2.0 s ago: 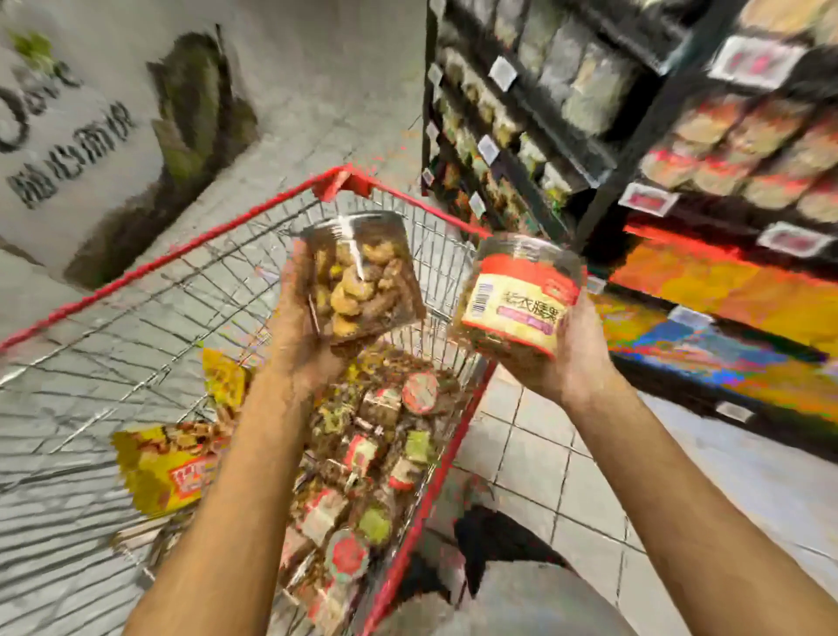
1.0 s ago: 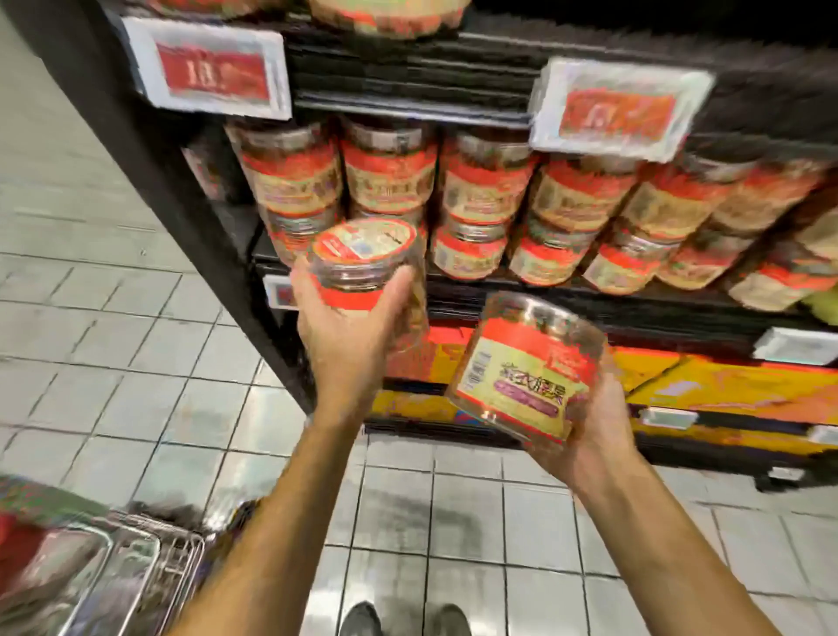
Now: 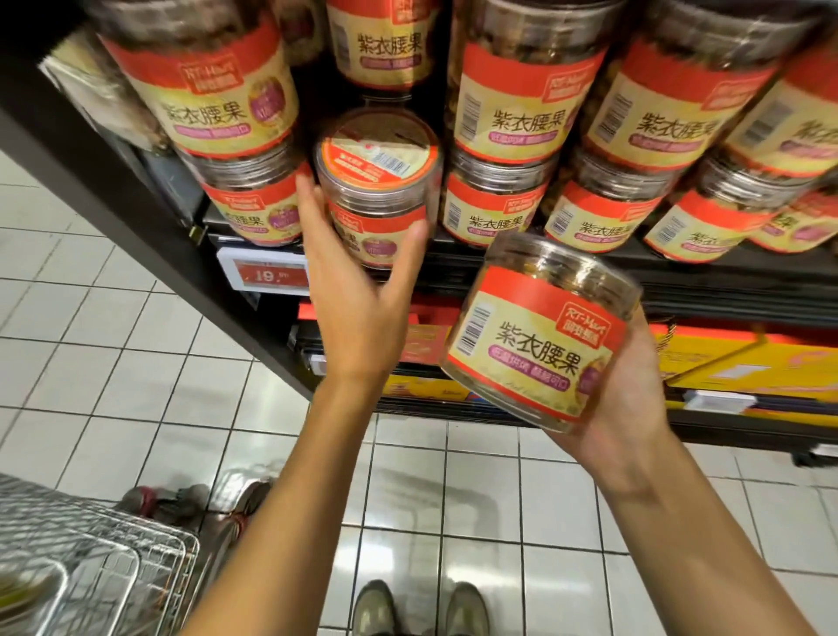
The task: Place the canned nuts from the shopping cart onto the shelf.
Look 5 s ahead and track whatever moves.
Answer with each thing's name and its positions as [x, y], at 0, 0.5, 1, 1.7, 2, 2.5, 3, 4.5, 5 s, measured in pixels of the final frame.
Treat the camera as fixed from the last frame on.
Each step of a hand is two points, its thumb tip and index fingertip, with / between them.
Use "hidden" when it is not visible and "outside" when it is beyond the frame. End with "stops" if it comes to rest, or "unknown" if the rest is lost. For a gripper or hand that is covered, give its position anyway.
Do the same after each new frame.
cashew jar with red and yellow label: [541, 330] [540, 315] [490, 308] [375, 153] [371, 88] [372, 86] [375, 63] hidden hidden
left hand: [403, 233]/[304, 191] [422, 303]/[404, 246] [346, 255]/[390, 255] [255, 150]/[285, 115] [204, 80]/[265, 18] [254, 162]/[290, 101] [284, 181]/[317, 133] unknown
right hand: [607, 280]/[545, 293] [603, 270]/[546, 283] [575, 220]/[487, 226] [548, 188]/[452, 149] [483, 79]/[418, 53] [403, 187]/[404, 157] [428, 169]/[411, 141] outside unknown

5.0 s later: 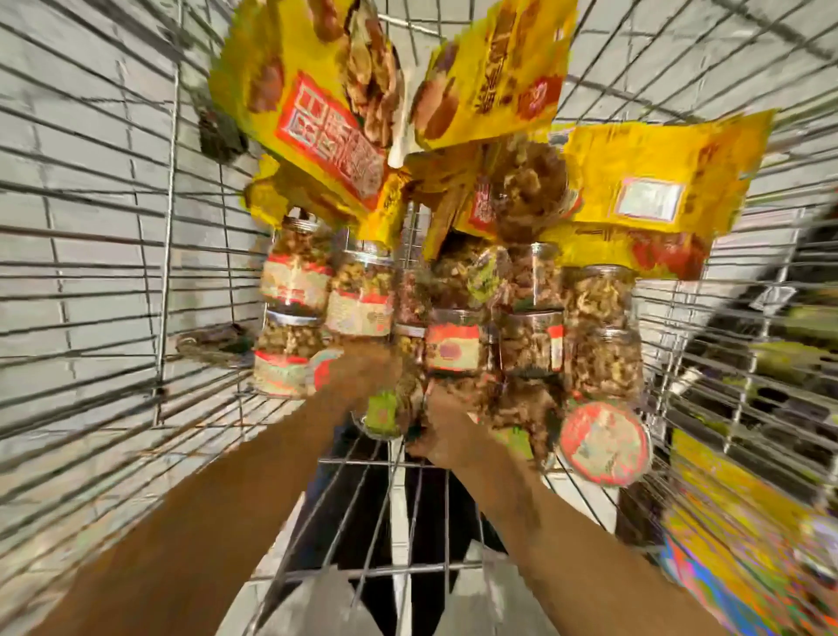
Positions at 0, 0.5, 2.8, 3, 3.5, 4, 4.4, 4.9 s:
cashew jar with red and yellow label: hidden [390, 390] outside outside outside outside outside outside
cashew jar with red and yellow label: hidden [445, 408] outside outside outside outside outside outside

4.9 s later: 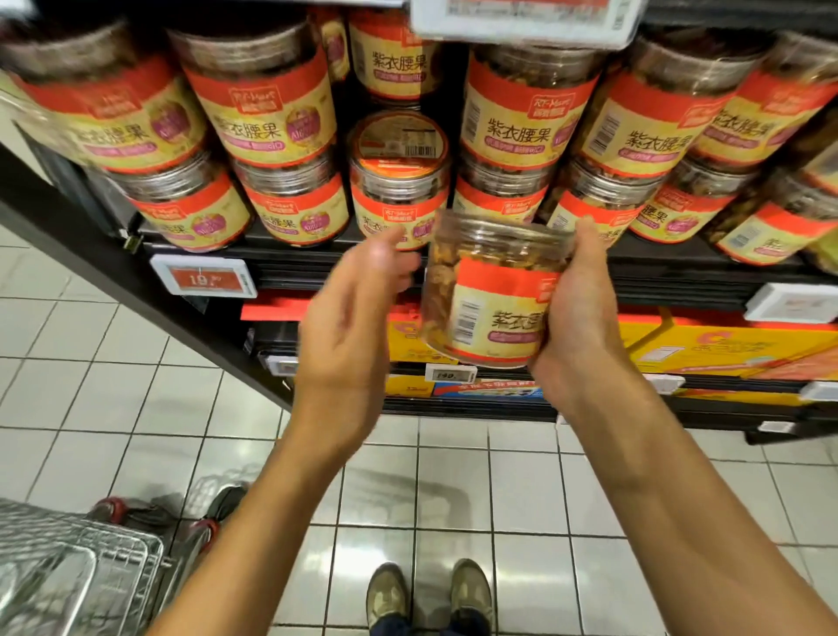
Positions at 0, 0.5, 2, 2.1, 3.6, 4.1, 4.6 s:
cashew jar with red and yellow label: [498, 290] [409, 179] hidden hidden hidden hidden hidden
left hand: [397, 251]/[411, 223] [466, 173]/[356, 120] unknown
right hand: [568, 206]/[498, 219] [548, 246]/[468, 203] outside unknown

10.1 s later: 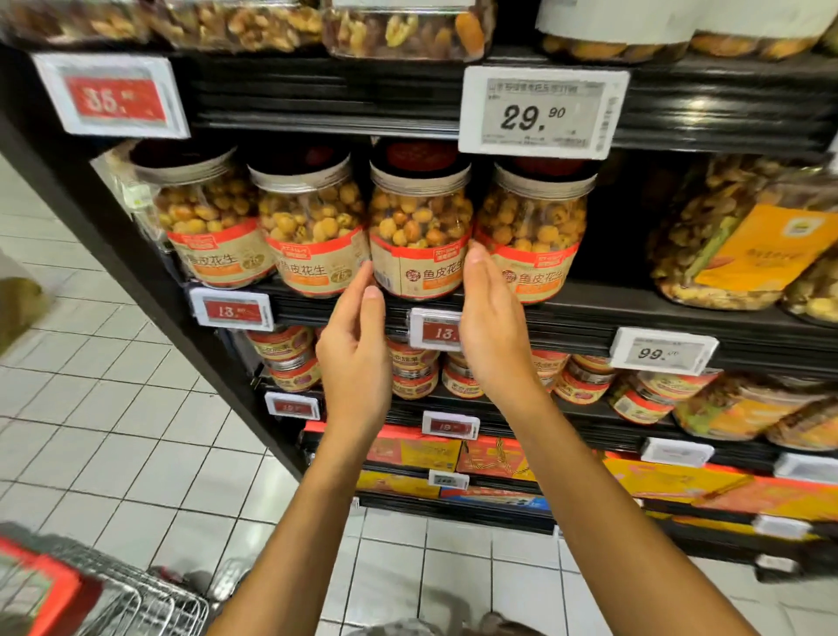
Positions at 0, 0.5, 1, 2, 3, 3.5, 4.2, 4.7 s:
coated peanut jar with silver lid: [419, 226] [423, 224] [419, 224] [421, 245] stops
left hand: [373, 289]/[371, 259] [374, 278]/[376, 250] [364, 276]/[367, 252] [516, 309]/[480, 259] unknown
right hand: [469, 255]/[467, 238] [477, 235]/[462, 230] [482, 260]/[455, 252] [623, 236]/[583, 235] outside outside outside outside

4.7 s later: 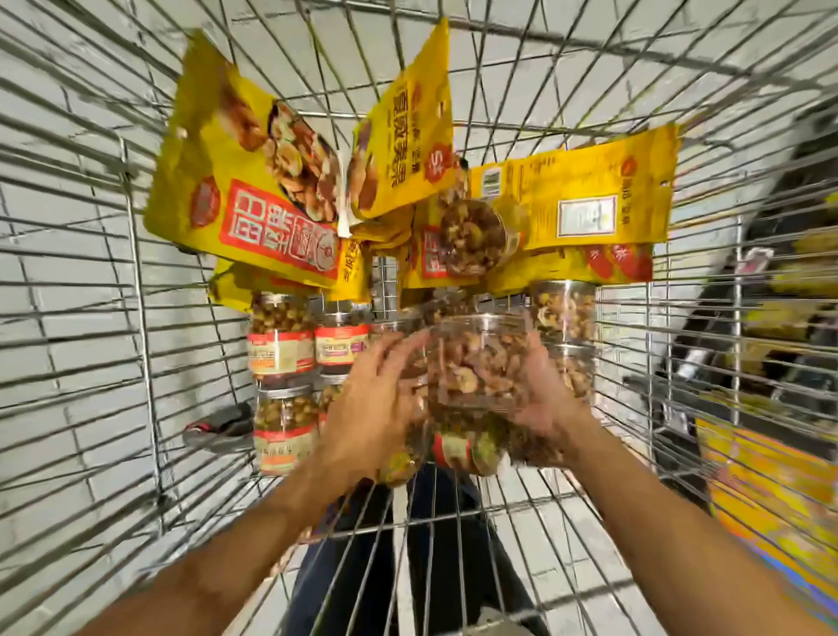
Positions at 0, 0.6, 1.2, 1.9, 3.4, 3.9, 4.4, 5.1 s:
cashew jar with red and yellow label: hidden [459, 323] [457, 455] hidden outside outside outside outside
cashew jar with red and yellow label: [482, 363] [558, 334] [773, 397] hidden outside outside outside outside
left hand: [415, 384]/[420, 323] [486, 305]/[437, 320] [459, 459]/[464, 445] unknown
right hand: [519, 308]/[456, 338] [610, 299]/[542, 303] outside/[771, 347] unknown

